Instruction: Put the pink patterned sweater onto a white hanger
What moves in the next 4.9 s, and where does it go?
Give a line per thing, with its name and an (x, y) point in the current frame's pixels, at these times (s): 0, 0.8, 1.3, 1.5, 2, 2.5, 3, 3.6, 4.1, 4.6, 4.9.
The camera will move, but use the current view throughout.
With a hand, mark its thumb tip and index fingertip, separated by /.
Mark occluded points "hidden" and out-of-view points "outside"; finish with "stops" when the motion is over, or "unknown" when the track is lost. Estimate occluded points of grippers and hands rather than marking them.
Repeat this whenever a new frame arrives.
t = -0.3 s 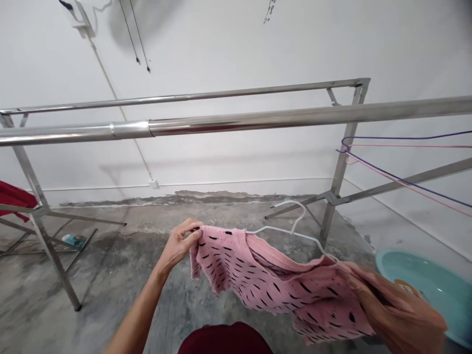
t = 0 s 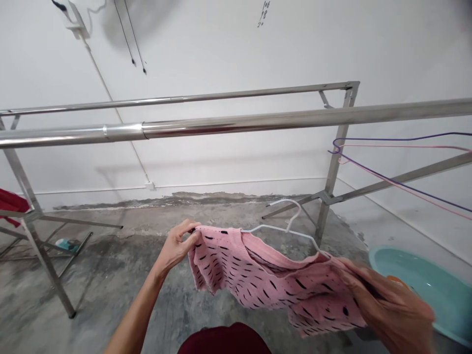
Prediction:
pink patterned sweater: (271, 279) (271, 278) (257, 264) (261, 267) (271, 270) (266, 275) (255, 266) (266, 279) (267, 270) (274, 270) (267, 275)
white hanger: (287, 231) (268, 225) (255, 207) (255, 212) (255, 212) (256, 217) (257, 220) (268, 228) (273, 225) (281, 222) (274, 223)
left hand: (201, 232)/(205, 231) (228, 232)/(228, 236) (218, 217)/(220, 217) (219, 219)/(222, 220) (221, 224)/(224, 226) (222, 228)/(226, 233) (219, 228)/(223, 232) (224, 234)/(225, 233) (209, 232)/(211, 227) (226, 226)/(226, 226) (227, 230)/(227, 230)
right hand: (343, 272)/(337, 265) (334, 259)/(325, 252) (345, 265)/(332, 266) (351, 265)/(338, 261) (358, 261)/(345, 253) (331, 249)/(330, 247) (312, 246)/(301, 241) (323, 260)/(315, 257) (327, 256)/(320, 254) (333, 256)/(329, 254) (332, 255)/(323, 255)

